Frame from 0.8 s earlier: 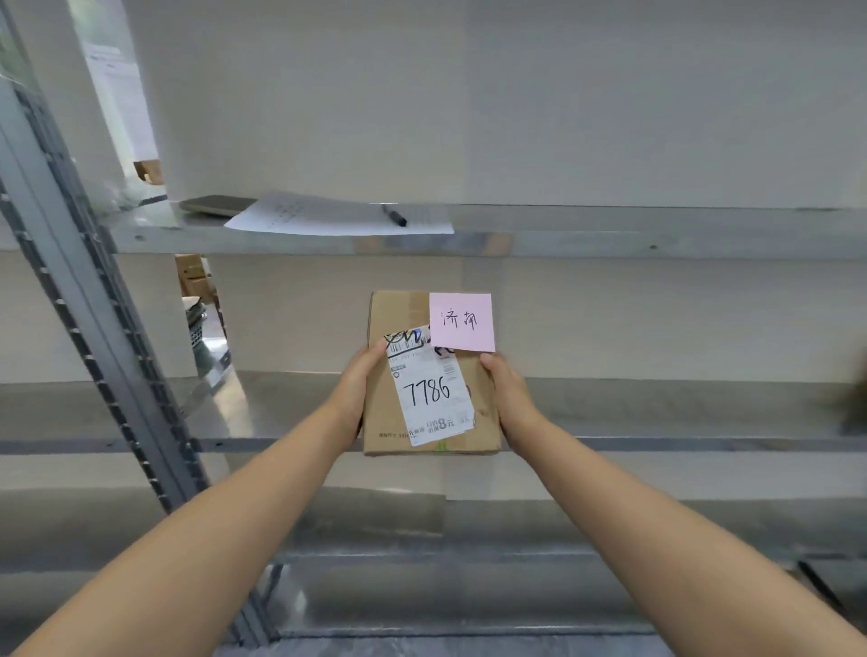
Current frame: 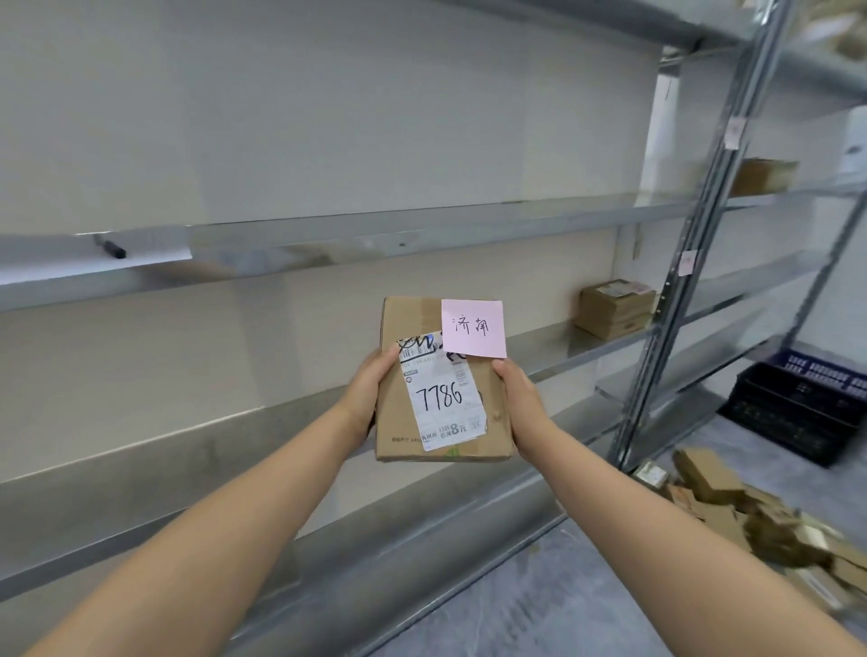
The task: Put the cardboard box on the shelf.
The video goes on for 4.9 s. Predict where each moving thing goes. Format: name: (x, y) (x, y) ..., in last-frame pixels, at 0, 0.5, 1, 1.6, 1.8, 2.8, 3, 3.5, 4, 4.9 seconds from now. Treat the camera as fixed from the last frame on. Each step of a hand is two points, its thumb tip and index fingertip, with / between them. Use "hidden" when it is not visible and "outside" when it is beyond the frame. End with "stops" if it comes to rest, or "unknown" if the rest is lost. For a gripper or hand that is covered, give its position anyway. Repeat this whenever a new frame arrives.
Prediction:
cardboard box with 7786 label and pink note: (443, 381) (590, 376) (681, 372) (760, 359) (794, 354) (780, 277) (768, 268) (747, 237) (727, 213) (711, 198)
left hand: (403, 347)/(418, 357) (562, 341)/(573, 355) (655, 333)/(663, 347) (732, 318)/(737, 331) (771, 316)/(771, 327) (767, 245)/(768, 260) (761, 235)/(756, 250) (743, 211)/(742, 222) (725, 189)/(738, 197) (712, 153)/(709, 159)
right hand: (492, 364)/(475, 356) (648, 363)/(627, 357) (739, 360)/(720, 358) (819, 352)/(802, 344) (855, 343)/(837, 341) (826, 267)/(811, 264) (812, 259)/(800, 259) (792, 223)/(769, 226) (761, 200)/(753, 201) (743, 173)/(725, 184)

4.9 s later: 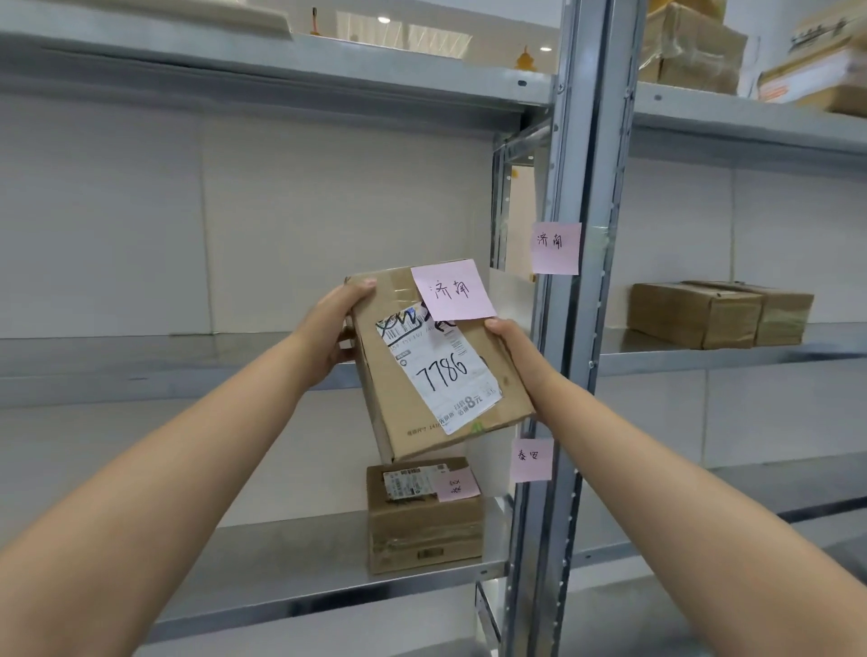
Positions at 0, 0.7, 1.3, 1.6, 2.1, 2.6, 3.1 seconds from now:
cardboard box with 7786 label and pink note: (436, 363) (407, 300) (419, 309) (423, 316) stops
left hand: (374, 285)/(379, 295) (347, 256)/(347, 274) (374, 274)/(377, 284) (377, 273)/(392, 287) (374, 276)/(392, 291) (375, 291)/(389, 296) (358, 268)/(351, 270)
right hand: (480, 323)/(459, 339) (459, 280)/(467, 270) (472, 276)/(460, 291) (470, 278)/(460, 293) (465, 286)/(457, 296) (466, 287)/(460, 298) (470, 267)/(465, 271)

